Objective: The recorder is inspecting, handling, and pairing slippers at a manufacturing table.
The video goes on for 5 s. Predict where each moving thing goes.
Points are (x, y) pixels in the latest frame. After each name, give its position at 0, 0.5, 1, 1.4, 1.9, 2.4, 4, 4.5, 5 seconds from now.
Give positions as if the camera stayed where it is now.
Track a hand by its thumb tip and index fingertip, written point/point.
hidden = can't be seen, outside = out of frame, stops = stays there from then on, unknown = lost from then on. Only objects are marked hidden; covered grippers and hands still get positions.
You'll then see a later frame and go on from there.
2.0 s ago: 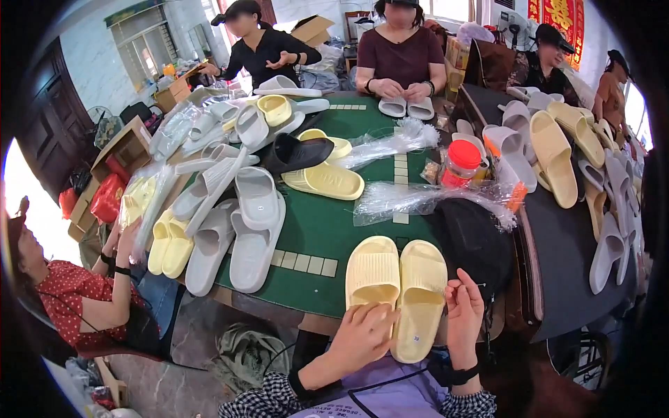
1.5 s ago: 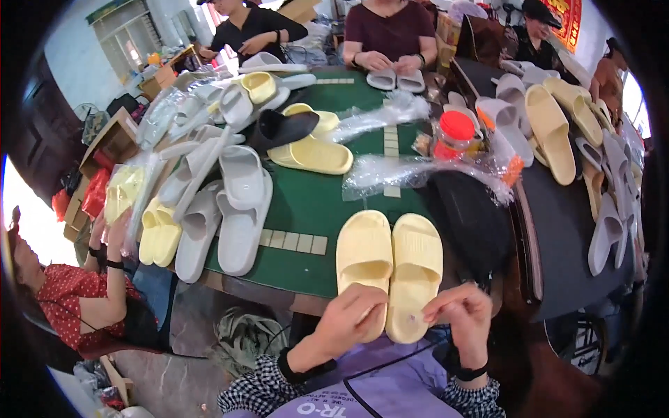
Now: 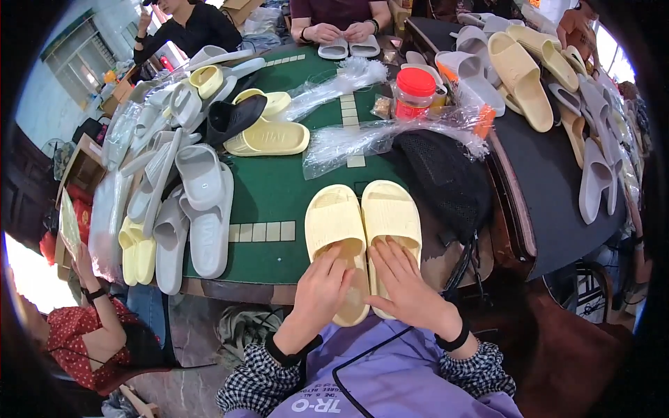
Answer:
thin clear plastic tie: hidden hidden hidden hidden (336, 193) (363, 197) stops
left hand: (352, 272)/(343, 266) (357, 267)/(346, 260) (364, 266)/(350, 245) (376, 262)/(355, 240) (374, 260)/(356, 244) (343, 250)/(335, 250) (353, 197)/(355, 193) (356, 202)/(357, 195) (358, 203)/(358, 198)
right hand: (369, 297)/(375, 249) (412, 199)/(411, 194) (389, 179)/(389, 178) (387, 177)/(388, 175) (340, 194)/(340, 191) (376, 193)/(378, 192) (379, 194)/(370, 187) stops

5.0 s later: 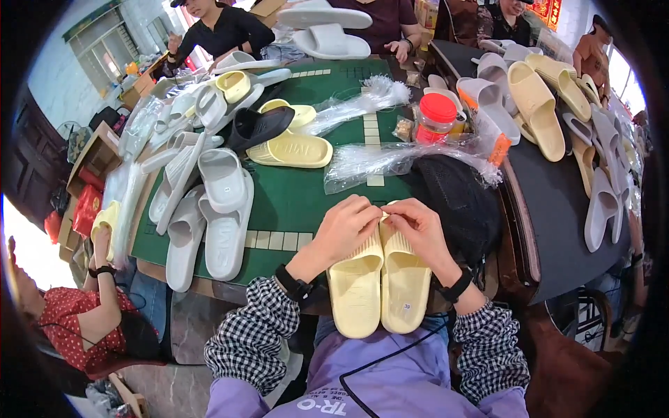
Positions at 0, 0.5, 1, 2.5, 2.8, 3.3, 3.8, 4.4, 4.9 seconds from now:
pair of pale yellow slippers: (380, 268) (380, 267) (380, 267) (380, 265) (380, 264) (388, 260) (387, 263) (361, 258) (354, 258)
pair of light gray slippers: (603, 209) (603, 209) (603, 209) (603, 209) (603, 209) (603, 209) (603, 209) (600, 212) (585, 214)
thin clear plastic tie: (383, 212) (384, 214) (384, 214) (383, 201) (393, 211) (480, 216) hidden hidden hidden
left hand: (375, 221)/(376, 216) (373, 218)/(373, 214) (373, 219)/(373, 214) (363, 215)/(365, 201) (378, 297)/(384, 276) (381, 309)/(386, 282) (384, 306)/(393, 275) (363, 284)/(359, 260) (355, 283)/(350, 260)
right hand: (395, 216)/(386, 209) (398, 214)/(396, 207) (398, 214)/(397, 209) (406, 207)/(403, 198) (409, 202)/(407, 195) (533, 206)/(530, 199) (631, 221)/(632, 209) (605, 219)/(607, 224) (594, 221)/(597, 221)

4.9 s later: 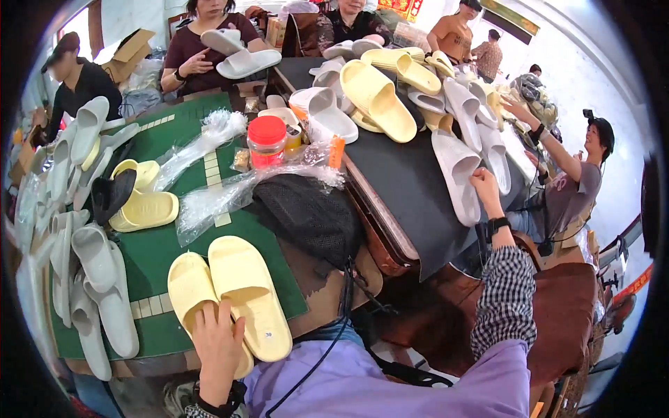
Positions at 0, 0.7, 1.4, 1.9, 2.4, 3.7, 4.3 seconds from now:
pair of pale yellow slippers: (224, 301) (227, 302) (205, 303) (143, 322) (157, 331) (65, 238) (65, 238)
pair of light gray slippers: (459, 176) (431, 206) (446, 190) (446, 189) (444, 191) (390, 232) (245, 280)
left hand: (240, 323)/(226, 303) (245, 320)/(229, 299) (215, 323)/(201, 303) (144, 333)/(135, 314) (155, 340)/(153, 334) (158, 323)/(146, 298) (184, 327)/(170, 308)
right hand: (471, 178)/(474, 177) (454, 207)/(456, 201) (461, 188)/(459, 171) (464, 189)/(463, 172) (460, 188)/(461, 174) (412, 236)/(404, 213) (257, 288)/(250, 260)

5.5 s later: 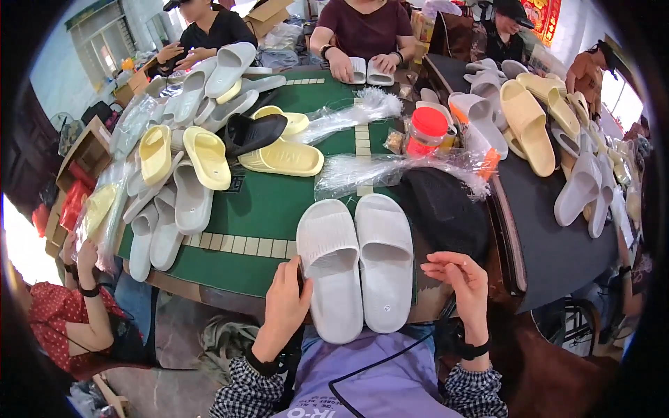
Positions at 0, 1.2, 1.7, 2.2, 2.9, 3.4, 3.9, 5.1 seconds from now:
thin clear plastic tie: hidden (458, 180) (431, 222) (412, 335) (412, 338) (432, 325) hidden (366, 209)
left hand: (310, 282)/(298, 258) (325, 286)/(312, 261) (329, 289)/(334, 273) (377, 327)/(385, 300) (356, 349)/(372, 340) (370, 354)/(383, 342) (352, 327)/(349, 321) (362, 290)/(349, 260)
right hand: (446, 264)/(437, 251) (488, 186)/(481, 178) (481, 250)/(461, 248) (471, 347)/(444, 348) (561, 288)/(564, 247) (482, 275)/(484, 265) (401, 279)/(399, 265) (401, 230)/(402, 214)

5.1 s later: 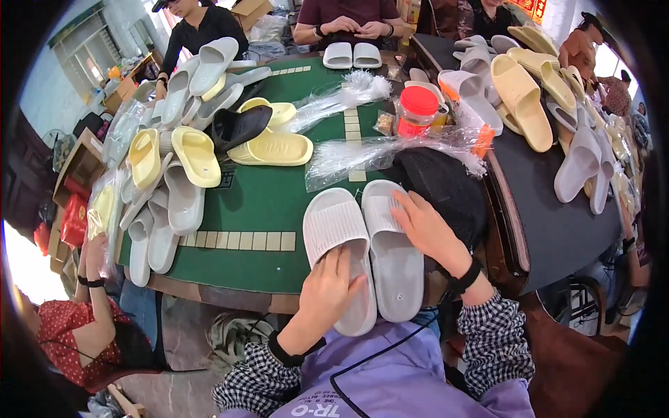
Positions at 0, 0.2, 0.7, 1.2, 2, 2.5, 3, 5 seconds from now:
left hand: (360, 278)/(345, 248) (368, 280)/(347, 243) (381, 268)/(355, 242) (378, 259)/(354, 245) (378, 257)/(355, 244) (378, 256)/(359, 244) (374, 265)/(363, 250) (345, 207)/(347, 202)
right hand: (396, 214)/(396, 197) (390, 200)/(390, 190) (391, 188)/(387, 177) (411, 179)/(408, 176) (376, 179)/(373, 176) (335, 200)/(334, 200) (381, 201)/(374, 200) (363, 203)/(352, 192)

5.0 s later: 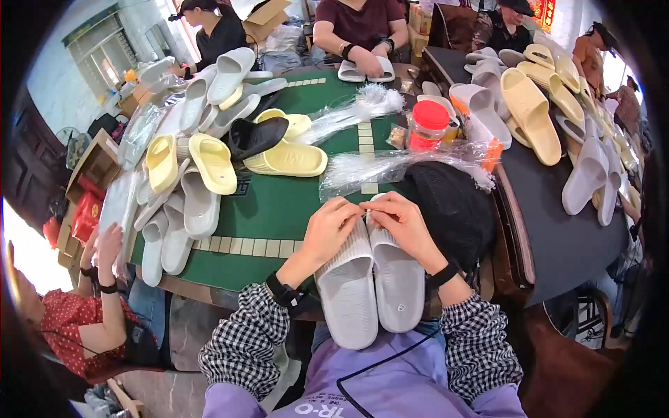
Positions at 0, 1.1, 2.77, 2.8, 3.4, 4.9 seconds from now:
pair of light gray slippers: (372, 270) (372, 270) (369, 266) (369, 266) (369, 261) (326, 262)
pair of light gray slippers: (591, 179) (591, 179) (591, 179) (591, 179) (591, 179) (559, 235)
thin clear plastic tie: (365, 211) (366, 214) (378, 207) (378, 207) (506, 194) hidden
left hand: (356, 218)/(359, 213) (359, 218)/(360, 214) (375, 304)/(380, 280) (378, 309)/(382, 284) (379, 311)/(379, 279) (317, 300)/(326, 272)
right hand: (374, 215)/(364, 204) (376, 213)/(373, 207) (398, 194)/(393, 188) (398, 193)/(394, 188) (601, 228)/(599, 218) (579, 277)/(578, 266)

